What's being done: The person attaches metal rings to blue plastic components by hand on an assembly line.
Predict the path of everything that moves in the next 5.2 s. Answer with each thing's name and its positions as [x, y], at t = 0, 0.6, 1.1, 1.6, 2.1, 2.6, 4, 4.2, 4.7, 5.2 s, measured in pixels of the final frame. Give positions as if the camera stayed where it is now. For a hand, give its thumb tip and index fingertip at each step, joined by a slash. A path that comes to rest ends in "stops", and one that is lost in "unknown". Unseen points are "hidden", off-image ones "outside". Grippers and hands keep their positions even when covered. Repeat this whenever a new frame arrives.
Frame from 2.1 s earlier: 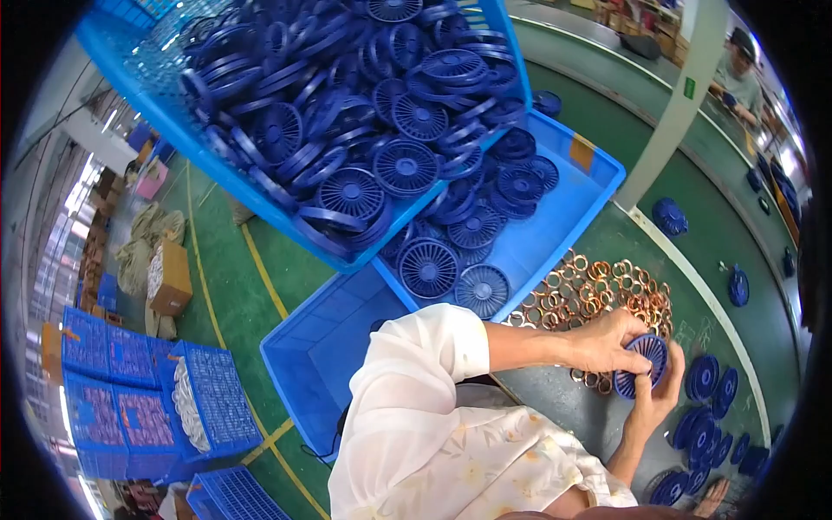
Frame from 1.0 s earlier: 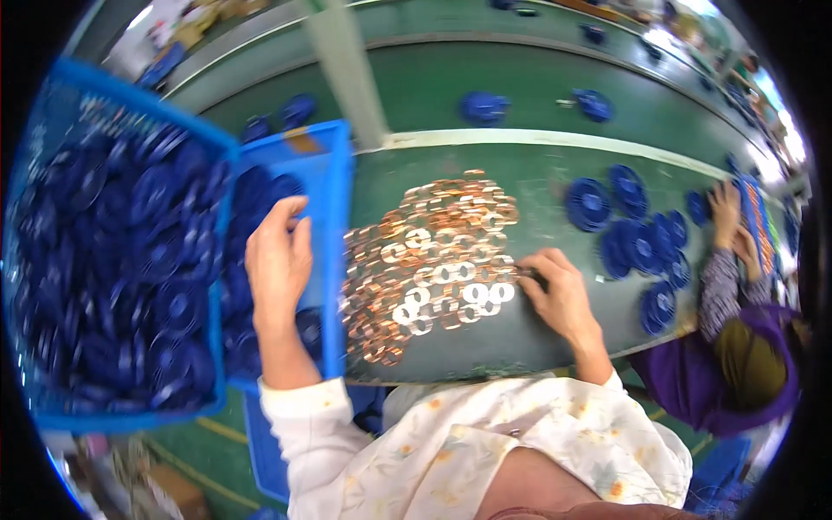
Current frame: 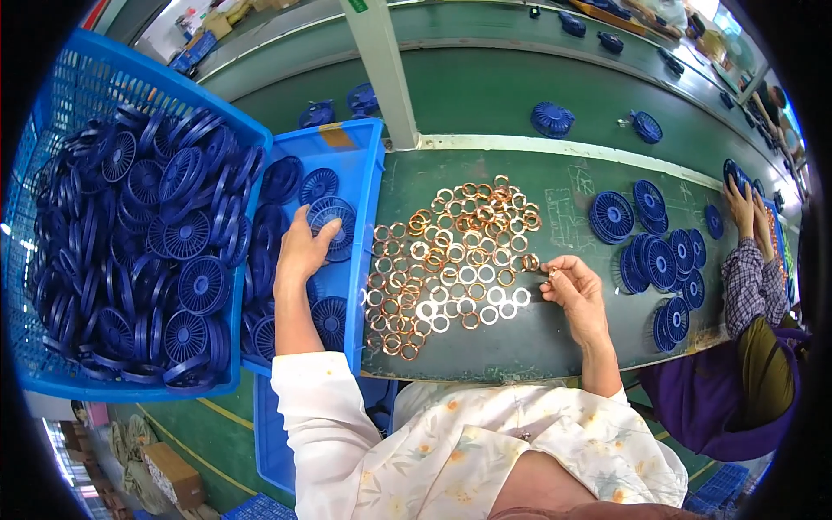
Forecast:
blue plastic fan grille: [330, 227] [330, 233] [471, 259] [475, 261] [474, 260] [480, 266] [518, 275] [517, 276] [526, 277] [613, 218]
copper-colored metal ring: [551, 276] [529, 274] [519, 268] [506, 264] [482, 261] [486, 268] hidden hidden hidden hidden
left hand: [339, 222]/[313, 213] [334, 231]/[316, 225] [463, 248]/[461, 247] [461, 244]/[474, 246] [459, 246]/[473, 248] [467, 252]/[478, 255] [515, 290]/[515, 273] [517, 291]/[509, 272] [488, 300]/[493, 263] [365, 214]/[356, 194]
right hand: [553, 272]/[548, 265] [533, 273]/[528, 259] [537, 271]/[527, 255] [505, 282]/[509, 255] [485, 274]/[487, 250] [487, 282]/[489, 261] [536, 251]/[521, 239] [531, 257]/[520, 238] [516, 289]/[515, 264] [610, 239]/[617, 228]

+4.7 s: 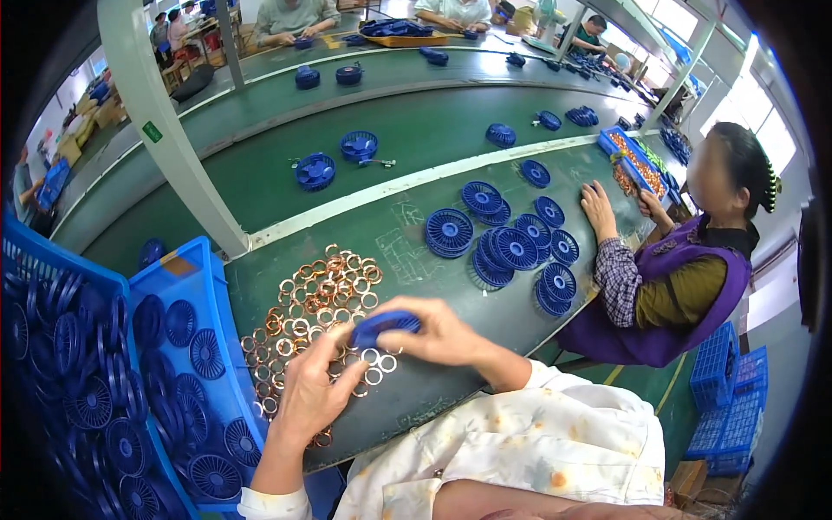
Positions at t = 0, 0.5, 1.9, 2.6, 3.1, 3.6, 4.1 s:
blue plastic fan grille: [385, 328] [450, 232] stops
blue plastic fan grille: [207, 354] [207, 354] [193, 324] [341, 326] [340, 324] [366, 303] [358, 311]
copper-colored metal ring: hidden hidden [384, 307] [358, 320] [350, 322] hidden hidden
left hand: [362, 362]/[350, 328] [225, 329]/[210, 313] [194, 314]/[192, 326] [320, 321]/[333, 317] [332, 333]/[327, 310] [360, 317]/[360, 293] [363, 315]/[355, 310]
right hand: [382, 341]/[371, 319] [457, 251]/[459, 238] [389, 303]/[379, 296] [366, 333]/[359, 307] [360, 335]/[355, 310] [371, 308]/[364, 295] [365, 319]/[355, 303]

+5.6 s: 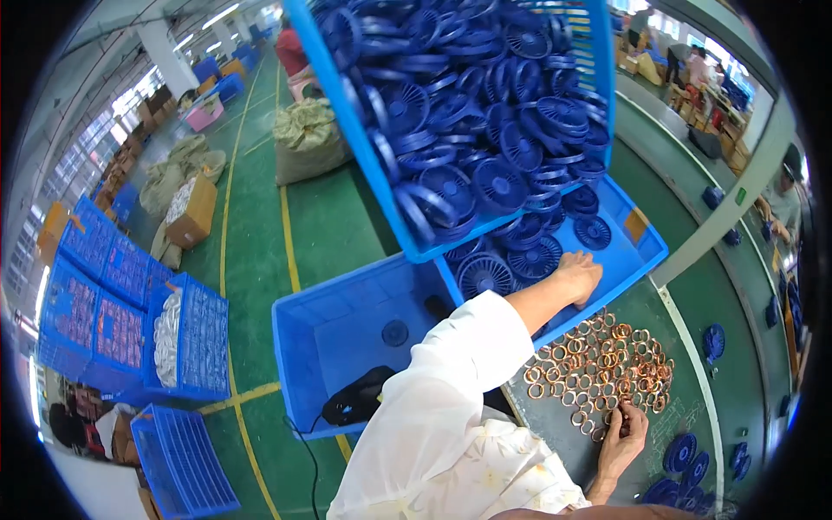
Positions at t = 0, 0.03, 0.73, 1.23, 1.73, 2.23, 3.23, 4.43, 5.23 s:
blue plastic fan grille: [593, 233] [593, 233] [589, 236] [591, 248] [653, 387] [649, 387] [623, 401] [685, 452] [685, 452]
copper-colored metal ring: hidden hidden hidden [632, 423] [639, 419] [648, 396] hidden hidden hidden
left hand: [578, 302]/[591, 276] [581, 301]/[593, 275] [583, 273]/[587, 249] [592, 264]/[581, 253] [632, 374]/[636, 368] [634, 376]/[643, 375] [628, 405]/[633, 402] [586, 253]/[591, 229] [579, 269]/[590, 251]
right hand: [618, 414]/[625, 406] [621, 415]/[627, 408] [628, 415]/[629, 417] [640, 426]/[638, 423] [640, 422]/[644, 413] [639, 405]/[655, 393] [617, 409]/[646, 400] [630, 431]/[636, 423] [625, 426]/[628, 426]

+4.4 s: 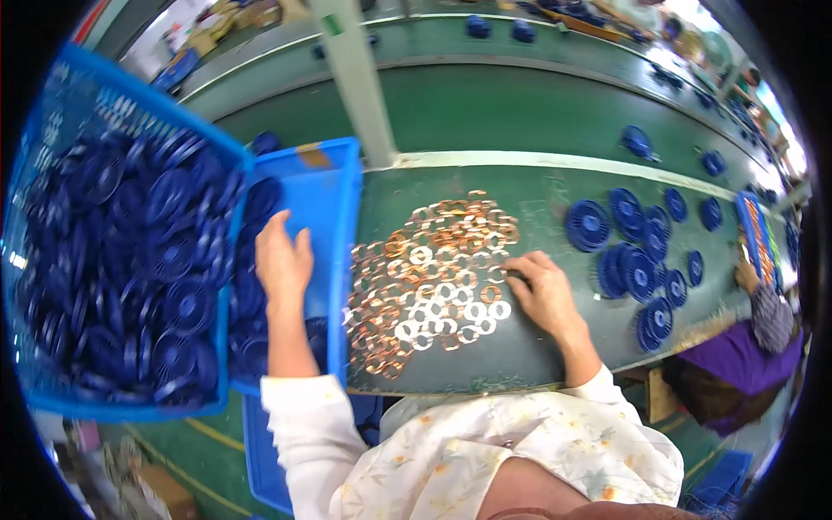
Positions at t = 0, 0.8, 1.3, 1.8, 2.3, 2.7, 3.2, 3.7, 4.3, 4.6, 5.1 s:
blue plastic fan grille: hidden [304, 226] [411, 232] [452, 262] [451, 257] [454, 261] [457, 257] [461, 275] [458, 289] [531, 241] [583, 223]
copper-colored metal ring: hidden [504, 275] [501, 274] [478, 266] [461, 258] [462, 260] [462, 256] hidden hidden hidden hidden
left hand: [304, 232]/[285, 214] [319, 243]/[309, 222] [385, 235]/[392, 220] [432, 259]/[443, 252] [436, 261]/[447, 248] [442, 265]/[451, 249] [447, 263]/[453, 244] [453, 274]/[458, 265] [460, 294]/[455, 282] [444, 283]/[437, 241] [316, 225]/[288, 200]
right hand: [514, 281]/[510, 270] [504, 283]/[507, 280] [500, 276]/[496, 268] [482, 276]/[480, 254] [466, 269]/[466, 247] [463, 268]/[467, 247] [464, 267]/[469, 249] [464, 289]/[463, 272] [468, 284]/[450, 269] [540, 254]/[545, 242] [587, 235]/[591, 225]

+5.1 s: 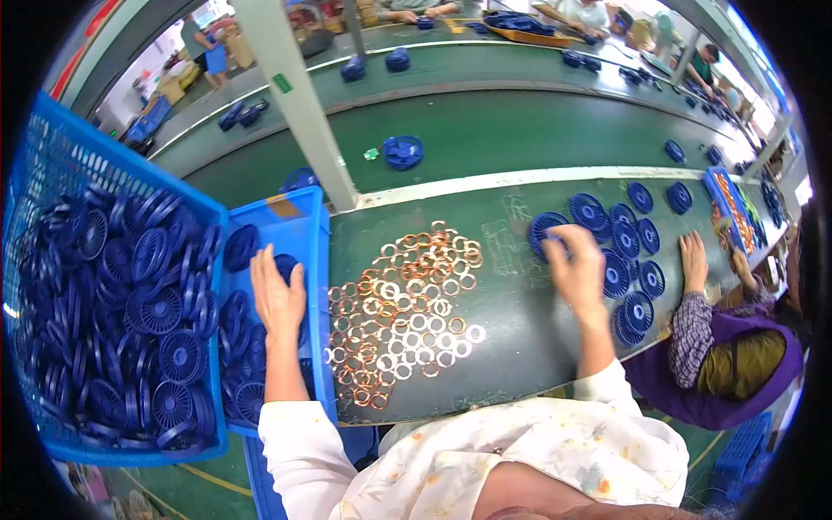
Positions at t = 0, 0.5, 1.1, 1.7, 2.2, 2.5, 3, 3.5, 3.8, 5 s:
blue plastic fan grille: [285, 274] [297, 263] [410, 288] [417, 287] [417, 289] [421, 312] [419, 318] [429, 317] [474, 290] [557, 236]
copper-colored metal ring: hidden [473, 266] [454, 286] [439, 287] hidden hidden hidden hidden hidden hidden
left hand: [296, 268]/[267, 246] [303, 261]/[292, 260] [403, 281]/[406, 275] [402, 280]/[413, 274] [407, 284]/[417, 273] [401, 291]/[414, 298] [402, 293]/[415, 306] [432, 320]/[433, 306] [427, 327]/[420, 289] [305, 341]/[276, 298]
right hand: [555, 246]/[558, 235] [481, 275]/[483, 266] [470, 283]/[463, 276] [443, 296]/[437, 273] [424, 301]/[422, 284] [422, 330]/[418, 316] [423, 333]/[420, 321] [437, 323]/[434, 293] [479, 305]/[482, 286] [483, 275]/[489, 274]

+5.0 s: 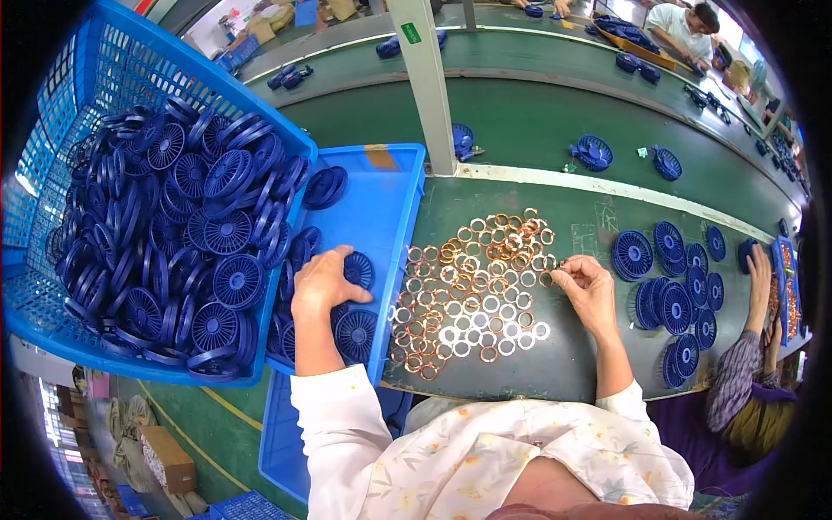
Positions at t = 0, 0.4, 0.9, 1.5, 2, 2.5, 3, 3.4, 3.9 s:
blue plastic fan grille: [354, 272] [351, 219] [499, 267] [503, 277] [509, 309] [511, 322] [512, 317] [511, 299] [503, 297]
copper-colored metal ring: [550, 277] [532, 278] [533, 282] [505, 279] hidden hidden hidden hidden hidden
left hand: [364, 298]/[344, 249] [349, 224]/[343, 230] [478, 263]/[492, 254] [484, 268]/[497, 266] [488, 290]/[496, 287] [484, 289]/[490, 291] [496, 310]/[507, 296] [494, 294]/[501, 281] [483, 283]/[498, 278]
right hand: [556, 273]/[561, 274] [543, 283]/[536, 277] [540, 288]/[534, 274] [504, 290]/[507, 270] [498, 318]/[499, 300] [497, 337]/[499, 320] [500, 327]/[502, 276] [503, 316]/[509, 283] [500, 307]/[499, 297]

